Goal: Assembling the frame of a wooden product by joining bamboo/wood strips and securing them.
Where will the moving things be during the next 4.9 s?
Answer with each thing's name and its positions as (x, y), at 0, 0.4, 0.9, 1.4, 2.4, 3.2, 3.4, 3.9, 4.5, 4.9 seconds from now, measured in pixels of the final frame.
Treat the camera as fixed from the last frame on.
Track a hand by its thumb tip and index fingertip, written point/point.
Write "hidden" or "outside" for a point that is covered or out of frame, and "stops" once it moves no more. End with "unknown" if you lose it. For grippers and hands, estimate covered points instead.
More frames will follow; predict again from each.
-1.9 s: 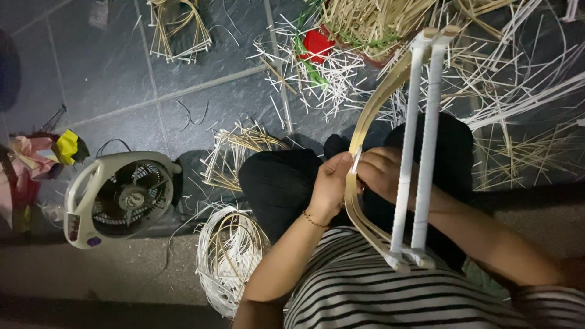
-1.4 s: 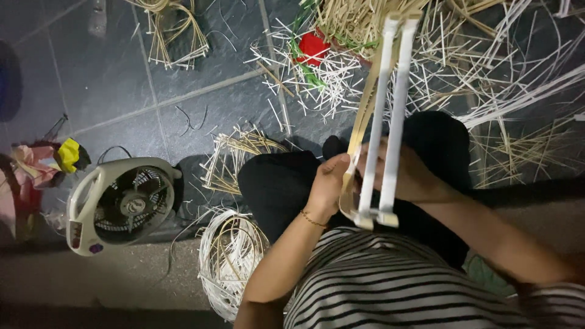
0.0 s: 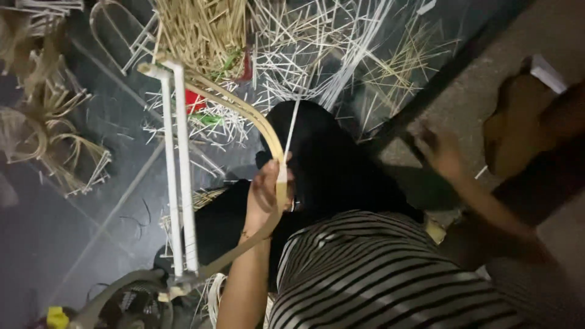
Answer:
U-shaped bamboo frame with white crossbars: (224, 174) (233, 157) (233, 160) (216, 174) (233, 196) (233, 200) (235, 165) (238, 162) (274, 194) (272, 198)
green-handled scissors: (413, 146) (423, 145) (427, 153) (338, 173) hidden hidden hidden hidden hidden hidden
white binding strip: (290, 137) (302, 131) (296, 132) (285, 126) hidden hidden hidden hidden hidden hidden
white binding strip: hidden hidden hidden hidden hidden (298, 107) (274, 151) (282, 159) (244, 153) (265, 163)
left hand: (274, 163)/(291, 163) (280, 158)/(301, 169) (288, 163)/(299, 157) (284, 161)/(294, 162) (225, 225)/(229, 229) (244, 230)/(242, 228) (250, 195)/(249, 193) (249, 205)/(243, 196) (231, 211)/(242, 214) (233, 219)/(240, 220)
right hand: (415, 143)/(424, 127) (451, 166)/(451, 152) (430, 164)/(432, 149) (341, 194)/(345, 157) (365, 115)/(368, 116) (303, 115)/(304, 117) (283, 148)/(283, 147) (308, 132)/(305, 125) (316, 91)/(316, 97) (264, 149)/(263, 154)

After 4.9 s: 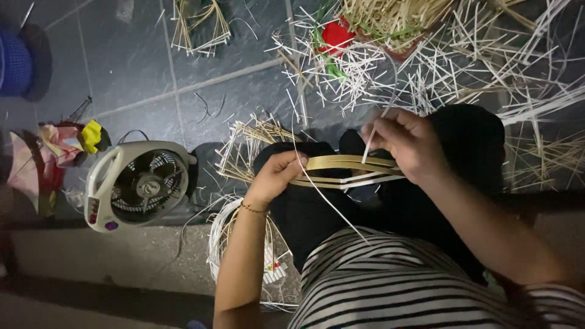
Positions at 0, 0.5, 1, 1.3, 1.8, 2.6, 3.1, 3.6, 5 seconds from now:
U-shaped bamboo frame with white crossbars: (347, 169) (348, 169) (343, 174) (352, 173) (347, 171) (351, 175) (357, 170) (355, 176) (362, 175)
white binding strip: (373, 135) (391, 97) (353, 124) (410, 174) (415, 200) (342, 137) (364, 238) (360, 153) (377, 129)
left hand: (303, 163)/(307, 168) (305, 165)/(303, 175) (318, 174)/(316, 180) (326, 188)/(323, 181) (327, 183)/(328, 167) (332, 187)/(334, 169) (334, 181)/(338, 168) (336, 192)/(335, 172) (336, 193)/(340, 175)
right hand: (382, 122)/(378, 126) (388, 106)/(384, 109) (352, 150)/(346, 151) (356, 195)/(354, 190) (342, 192)/(336, 189) (346, 166)/(348, 168) (341, 212)/(341, 202) (330, 154)/(341, 160) (371, 106)/(368, 122)

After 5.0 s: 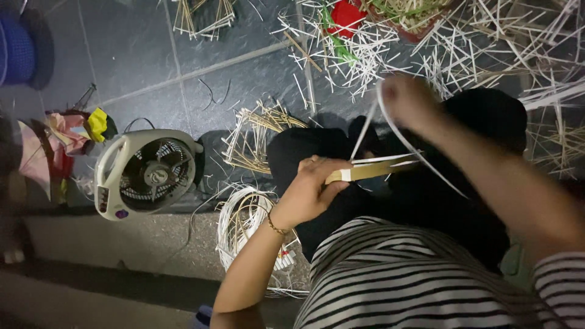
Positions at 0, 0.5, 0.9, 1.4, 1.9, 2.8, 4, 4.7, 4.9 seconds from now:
U-shaped bamboo frame with white crossbars: (373, 169) (372, 167) (365, 174) (372, 148) (329, 102) (356, 114) (337, 113) (337, 122) (341, 122)
white binding strip: (388, 119) (356, 214) (301, 141) (366, 127) (453, 107) (447, 128) (411, 98) (403, 120) (398, 123)
left hand: (346, 188)/(351, 169) (344, 183)/(346, 172) (346, 189)/(349, 165) (298, 144)/(302, 136) (312, 139)/(326, 136) (334, 149)/(346, 149) (344, 152)/(355, 155) (342, 144)/(359, 153) (339, 148)/(357, 151)
right hand: (383, 94)/(379, 111) (357, 204)/(353, 200) (346, 156)/(355, 161) (431, 77)/(422, 74) (409, 135)/(405, 138) (348, 137)/(351, 125) (350, 150)/(351, 137) (368, 140)/(368, 138) (365, 141)/(367, 140)

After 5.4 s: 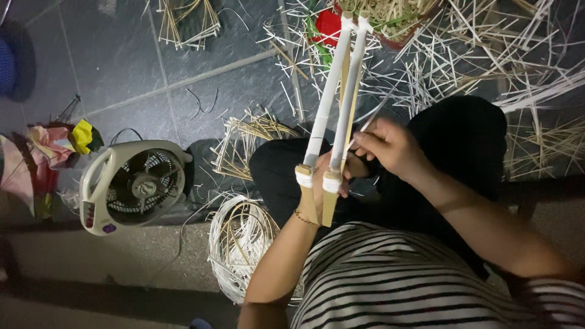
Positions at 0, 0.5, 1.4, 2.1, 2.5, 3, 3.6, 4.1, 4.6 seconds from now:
U-shaped bamboo frame with white crossbars: (334, 128) (313, 132) (324, 127) (303, 123) (323, 128) (316, 120) (341, 113) (284, 114) (284, 111)
white binding strip: (375, 114) (373, 130) (371, 115) (362, 231) (364, 229) (365, 145) (343, 222) (360, 219) (369, 190)
left hand: (331, 154)/(347, 156) (327, 154)/(349, 160) (325, 155)/(340, 155) (328, 145)/(341, 156) (338, 148)/(350, 159) (335, 146)/(346, 156) (338, 147)/(347, 148) (336, 138)/(347, 137) (334, 138)/(346, 136)
right hand: (358, 139)/(355, 133) (360, 148)/(349, 145) (346, 169)/(348, 153) (370, 179)/(379, 177) (358, 152)/(359, 148) (368, 156)/(373, 142) (346, 204)/(337, 196) (353, 192)/(336, 179) (354, 177)/(349, 162)

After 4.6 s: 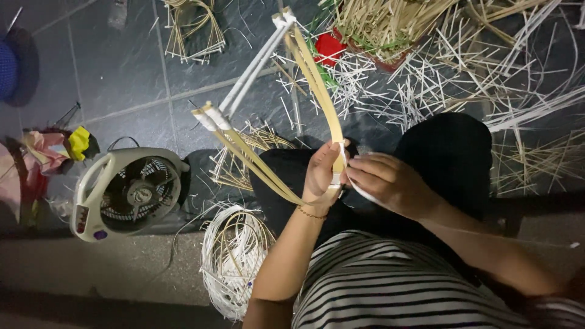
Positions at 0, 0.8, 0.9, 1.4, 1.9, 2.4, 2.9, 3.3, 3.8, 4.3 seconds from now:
U-shaped bamboo frame with white crossbars: (288, 119) (327, 117) (325, 113) (346, 147) (335, 145) (347, 131) (358, 80) (325, 140) (345, 134) (354, 172)
green-handled scissors: hidden hidden (505, 225) (488, 235) (465, 244) (457, 233) (510, 238) hidden hidden hidden
white binding strip: (370, 196) (421, 172) (424, 173) (444, 203) (452, 187) (443, 206) hidden hidden hidden hidden
white binding strip: hidden hidden hidden hidden hidden hidden hidden hidden (503, 117) (447, 76)
left hand: (336, 146)/(348, 145) (373, 149)/(377, 154) (378, 145)/(381, 151) (398, 155)/(409, 154) (401, 155)/(401, 164) (395, 166)/(397, 172) (335, 143)/(340, 139) (309, 167)/(304, 164) (340, 157)/(336, 138) (304, 172)/(313, 164)
right hand: (356, 184)/(352, 168) (487, 193)/(497, 177) (502, 227)/(519, 212) (481, 264)/(493, 250) (456, 276)/(469, 248) (446, 246)/(470, 221) (507, 262)/(527, 249) (445, 173)/(451, 170) (455, 136)/(454, 126) (385, 119)/(377, 114)

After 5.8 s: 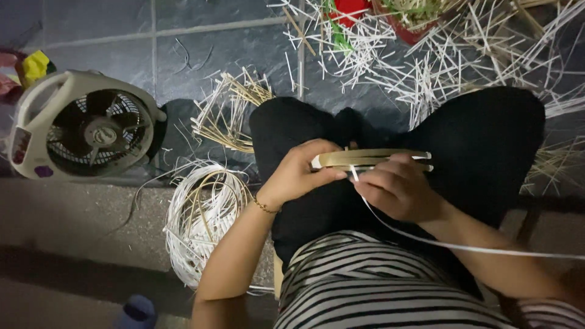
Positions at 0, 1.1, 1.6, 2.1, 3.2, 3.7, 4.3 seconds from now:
U-shaped bamboo frame with white crossbars: (370, 160) (369, 179) (360, 162) (363, 163) (373, 169) (367, 171) (371, 178)
white binding strip: (430, 242) (314, 79) (351, 186) (363, 190) (332, 126) (331, 122) (329, 98)
left hand: (343, 176)/(340, 158) (342, 191)/(344, 174) (340, 167)/(341, 165) (336, 156)/(344, 159) (338, 169)/(328, 149) (341, 166)/(331, 148) (337, 184)/(337, 176)
right hand: (360, 189)/(358, 186) (344, 160)/(354, 165) (364, 170)/(364, 157) (380, 168)/(388, 159) (334, 141)/(339, 160) (331, 143)/(337, 142) (333, 132)/(344, 131)

